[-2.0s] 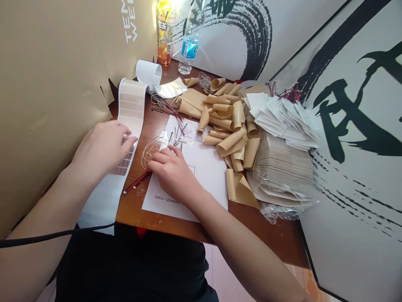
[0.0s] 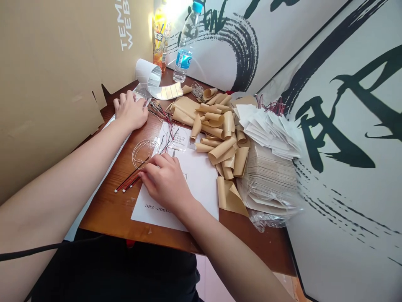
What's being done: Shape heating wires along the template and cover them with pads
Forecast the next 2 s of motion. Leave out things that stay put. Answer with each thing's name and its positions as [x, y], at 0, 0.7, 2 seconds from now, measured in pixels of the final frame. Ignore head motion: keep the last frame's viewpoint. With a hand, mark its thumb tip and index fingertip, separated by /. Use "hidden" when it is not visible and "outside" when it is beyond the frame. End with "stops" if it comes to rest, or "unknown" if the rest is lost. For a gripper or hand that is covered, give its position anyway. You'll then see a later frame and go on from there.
long white strip of adhesive pads: [117, 134] [128, 129] [110, 126]
left hand: [147, 106]/[145, 103] [141, 86]/[143, 83] [147, 113]/[149, 118]
right hand: [141, 172]/[144, 176] [134, 179]/[136, 179] [190, 102]/[198, 94]

